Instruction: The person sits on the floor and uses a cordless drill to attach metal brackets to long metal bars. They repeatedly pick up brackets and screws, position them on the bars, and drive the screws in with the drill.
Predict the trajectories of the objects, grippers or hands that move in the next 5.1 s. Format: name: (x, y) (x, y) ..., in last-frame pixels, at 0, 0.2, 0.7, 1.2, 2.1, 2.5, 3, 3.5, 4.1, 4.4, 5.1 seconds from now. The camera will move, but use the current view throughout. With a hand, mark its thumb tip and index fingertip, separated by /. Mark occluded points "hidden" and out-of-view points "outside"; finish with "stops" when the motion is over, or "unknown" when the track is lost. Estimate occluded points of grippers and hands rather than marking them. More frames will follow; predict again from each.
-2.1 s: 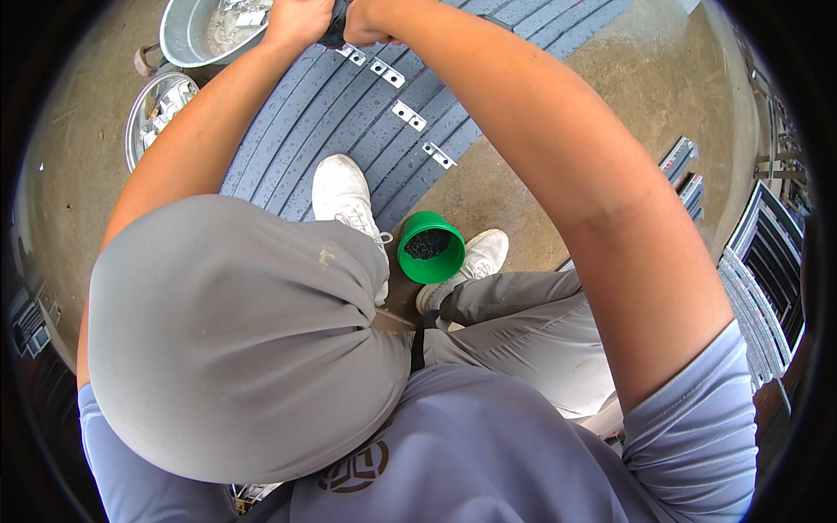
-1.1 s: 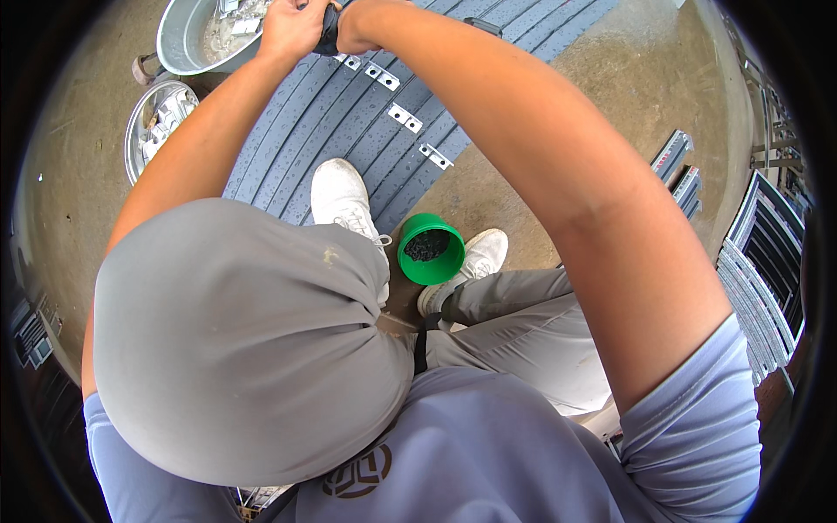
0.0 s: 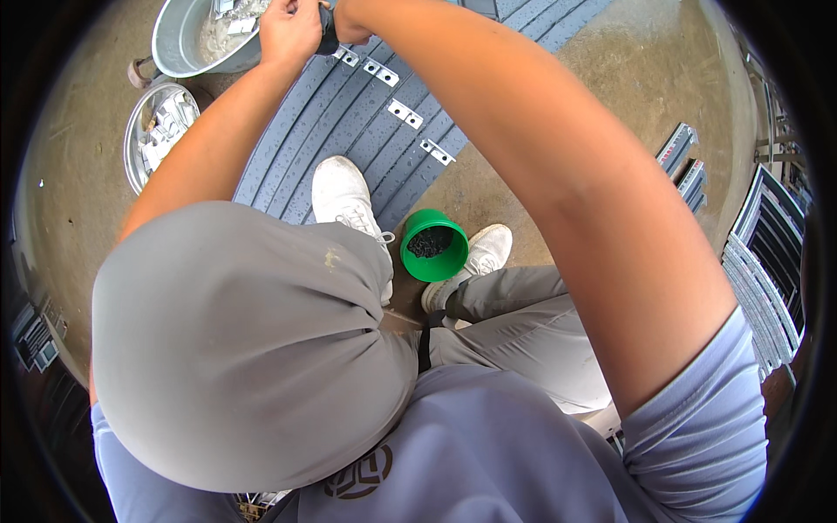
blue cordless drill: (330, 29) (329, 27) (331, 27) (331, 27) (331, 27) (328, 29) (331, 27) (343, 5) (723, 240) (710, 349) (699, 277)
left hand: outside outside outside outside outside outside outside (242, 9)/(245, 10) (138, 209)/(168, 182) (132, 392)/(109, 298) (167, 417)/(90, 378)
right hand: (359, 39)/(361, 35) (357, 41)/(358, 36) (363, 39)/(364, 37) (364, 40)/(364, 37) (366, 41)/(362, 33) (357, 40)/(355, 29) (361, 37)/(359, 31) (370, 28)/(373, 21) (697, 248)/(684, 208) (678, 378)/(681, 346) (690, 278)/(686, 247)

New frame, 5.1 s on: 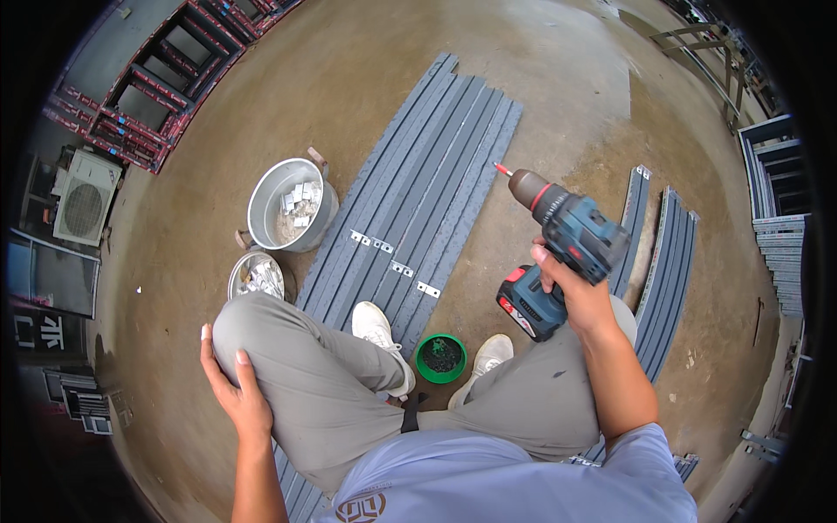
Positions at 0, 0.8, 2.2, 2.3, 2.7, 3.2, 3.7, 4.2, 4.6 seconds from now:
blue cordless drill: (562, 251) (571, 224) (576, 230) (575, 230) (576, 229) (568, 231) (578, 233) (563, 226) (559, 227)
left hand: (237, 353)/(206, 328) (227, 347)/(205, 323) (222, 349)/(206, 324) (222, 349)/(207, 324) (226, 345)/(214, 322) (284, 332)/(270, 304) (432, 351)/(436, 349) (449, 367)/(447, 368) (449, 368)/(446, 369)
right hand: (537, 254)/(538, 242) (558, 205)/(555, 208) (562, 212)/(553, 211) (562, 211)/(553, 211) (562, 209)/(554, 209) (555, 204)/(557, 215) (564, 202)/(564, 209) (544, 205)/(545, 210) (544, 204)/(545, 211)

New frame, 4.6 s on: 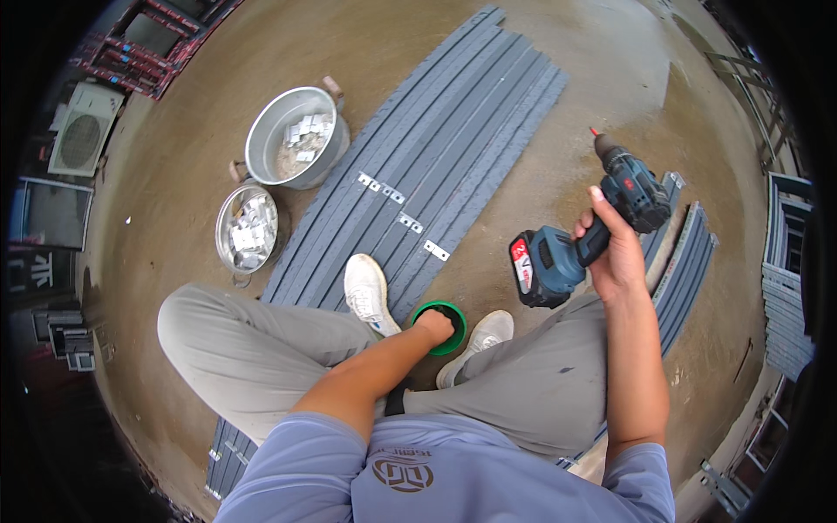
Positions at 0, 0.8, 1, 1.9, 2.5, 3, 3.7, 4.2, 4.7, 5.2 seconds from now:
blue cordless drill: (604, 220) (554, 242) (543, 269) (525, 263) (594, 233) (591, 231) (597, 220) (598, 229) (582, 226) (580, 226)
small black screw: hidden hidden hidden (414, 173) (558, 110) (571, 130) (564, 119) (566, 128) (547, 129) (547, 132)
left hand: (442, 334)/(438, 335) (381, 180)/(384, 148) (376, 151)/(380, 121) (402, 164)/(413, 133) (216, 179)/(206, 171) (303, 178)/(320, 182) (273, 192)/(269, 187) (266, 244)/(263, 234) (259, 247)/(261, 227) (262, 249)/(258, 229)
right hand: (595, 191)/(592, 197) (522, 267)/(528, 236) (505, 297)/(509, 261) (485, 283)/(492, 262) (569, 224)/(572, 206) (570, 222)/(576, 212) (575, 215)/(578, 202) (577, 222)/(582, 209) (558, 223)/(567, 212) (558, 224)/(566, 213)

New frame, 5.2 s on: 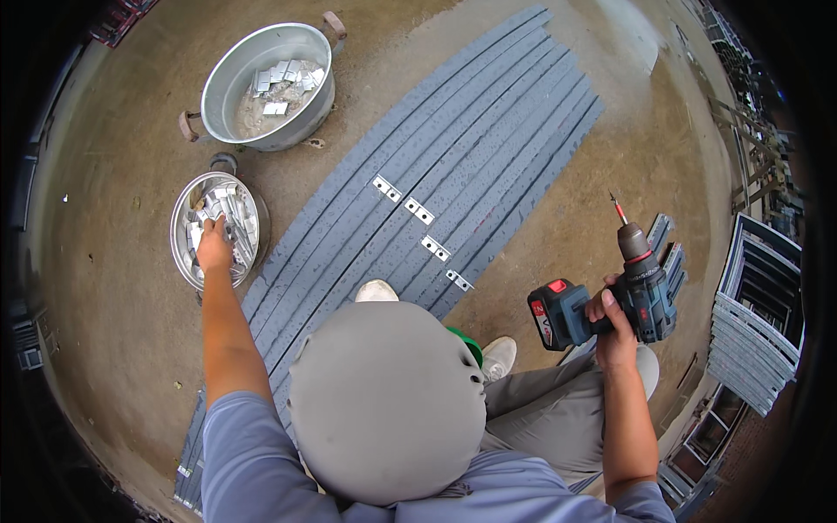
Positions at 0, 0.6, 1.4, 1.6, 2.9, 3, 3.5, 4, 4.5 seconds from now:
blue cordless drill: (621, 298) (627, 294) (624, 300) (629, 299) hidden hidden (784, 293) (767, 242) (484, 170)
silver metal bracket: (220, 226) (322, 123) (414, 103) (423, 103) stops
small black screw: (612, 197) (613, 182) (614, 206) (613, 198) hidden hidden (759, 176) (715, 114) (451, 121)
left hand: (226, 243)/(221, 217) (303, 120)/(309, 111) (401, 95)/(414, 87) (397, 97)/(410, 77) outside/(311, 471) outside/(303, 454) (530, 442)/(331, 261) (419, 54)/(384, 38) (397, 118)/(407, 103)

